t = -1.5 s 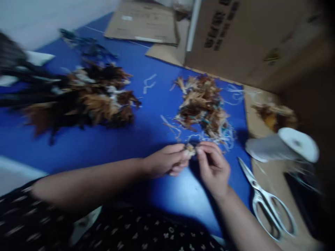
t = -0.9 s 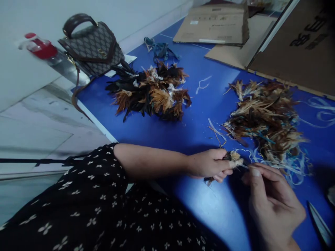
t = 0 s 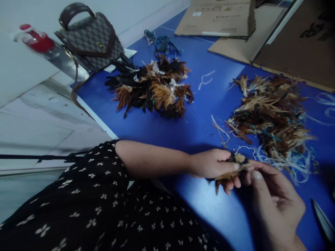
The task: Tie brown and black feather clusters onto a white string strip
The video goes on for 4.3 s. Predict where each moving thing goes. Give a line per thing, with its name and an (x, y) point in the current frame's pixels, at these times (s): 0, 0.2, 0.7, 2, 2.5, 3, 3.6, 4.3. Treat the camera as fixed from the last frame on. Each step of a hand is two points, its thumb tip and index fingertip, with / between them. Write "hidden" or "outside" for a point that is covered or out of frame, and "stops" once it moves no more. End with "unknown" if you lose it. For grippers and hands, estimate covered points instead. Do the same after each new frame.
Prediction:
small brown and black feather cluster: (234, 166) (236, 167) (236, 164) (234, 160) (236, 161) (235, 159) (232, 167) (231, 171)
left hand: (242, 169)/(240, 175) (245, 174)/(238, 174) (249, 178)/(236, 170) (235, 173)/(229, 166) (254, 175)/(239, 172) (257, 173)/(237, 171) (245, 171)/(242, 175) (248, 178)/(240, 176)
right hand: (250, 172)/(251, 163) (247, 168)/(247, 168) (244, 166)/(246, 168) (234, 179)/(235, 183) unknown

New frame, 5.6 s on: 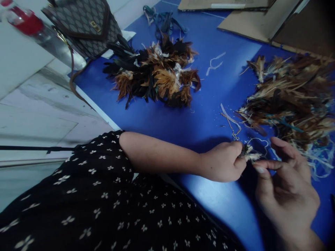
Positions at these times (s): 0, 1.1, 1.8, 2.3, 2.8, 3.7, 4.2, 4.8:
small brown and black feather cluster: (247, 153) (249, 152) (248, 167) (255, 169) (252, 155) (249, 166) (255, 169) (253, 170)
left hand: (251, 162)/(240, 158) (271, 164)/(252, 166) (253, 179)/(244, 176) (251, 179)/(244, 179) (250, 161)/(245, 165) (267, 182)/(253, 175) (273, 184)/(253, 180) (283, 182)/(254, 175)
right hand: (257, 166)/(255, 165) (257, 165)/(265, 158) (249, 167)/(256, 169) (261, 175)/(269, 178) (317, 170)/(330, 175) (260, 172)/(266, 152) (257, 171)/(254, 157) (262, 176)/(264, 151)

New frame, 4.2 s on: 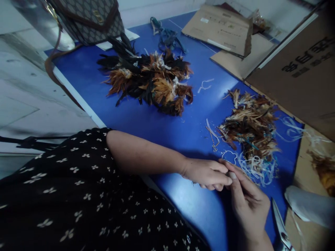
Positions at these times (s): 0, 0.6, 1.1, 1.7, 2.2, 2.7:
small brown and black feather cluster: (226, 176) (225, 176) (225, 178) (220, 167) (220, 171) (220, 173)
left hand: (237, 188)/(224, 184) (244, 185)/(226, 180) (235, 182)/(224, 183) (234, 172)/(220, 176) (234, 173)/(223, 176) (240, 168)/(229, 175)
right hand: (228, 177)/(226, 166) (231, 181)/(234, 161) (229, 182)/(232, 163) (262, 203)/(261, 186) outside outside

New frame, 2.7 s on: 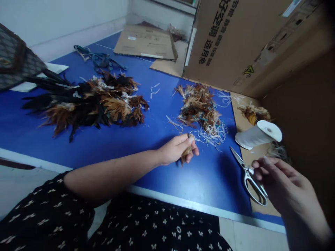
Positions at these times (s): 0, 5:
small brown and black feather cluster: (187, 148) (77, 100)
left hand: (196, 137)/(193, 146) (94, 73)/(83, 98)

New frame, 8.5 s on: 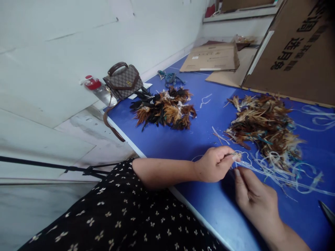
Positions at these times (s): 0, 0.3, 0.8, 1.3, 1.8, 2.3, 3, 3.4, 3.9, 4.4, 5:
small brown and black feather cluster: (234, 156) (232, 154) (231, 150) (232, 150) (233, 160) (236, 163) (233, 163) (233, 163) (231, 166) (235, 174) (242, 186)
white string strip: (237, 164) (236, 161) (233, 160) (233, 160) (236, 165) (240, 165) (237, 166) (236, 166) (235, 165) (236, 164) (243, 177)
left hand: (239, 158)/(237, 162) (238, 155)/(237, 160) (238, 153)/(233, 157) (240, 154)/(230, 158) (235, 163)/(233, 165) (239, 164)/(237, 167) (230, 168)/(234, 170) (231, 164)/(235, 167) (227, 169)/(233, 172) (224, 171)/(232, 172) (228, 177)/(236, 182)
right hand: (233, 175)/(231, 178) (231, 173)/(229, 177) (231, 172)/(231, 180) (230, 172)/(232, 181) (232, 177)/(231, 178) (238, 174)/(238, 181) (239, 178)/(240, 182) (233, 178)/(237, 186) (234, 179)/(234, 180) (237, 180)/(234, 180) (243, 176)/(243, 181)

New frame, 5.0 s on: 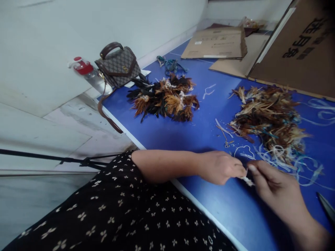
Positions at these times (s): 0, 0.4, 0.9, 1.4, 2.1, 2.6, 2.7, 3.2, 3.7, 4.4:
small brown and black feather cluster: (245, 178) (241, 171) (241, 170) (240, 158) (231, 173) (228, 168) (227, 168) (233, 170) (235, 174) (233, 176)
white string strip: (247, 171) (244, 167) (246, 169) (247, 158) (245, 159) (243, 158) (241, 158) (248, 159) (248, 163) (247, 166)
left hand: (231, 170)/(239, 175) (228, 167)/(237, 169) (228, 167)/(238, 172) (250, 163)/(241, 169) (235, 167)/(241, 176) (250, 157)/(243, 155) (250, 154)/(242, 152) (251, 160)/(248, 155) (247, 162)/(249, 167) (246, 166)/(243, 164)
right hand: (248, 170)/(246, 175) (244, 170)/(243, 173) (244, 170)/(243, 172) (250, 164)/(251, 156) (241, 163)/(241, 164) (245, 163)/(240, 162) (244, 164)/(239, 163) (248, 163)/(244, 162) (248, 162)/(244, 165) (253, 168)/(254, 174)

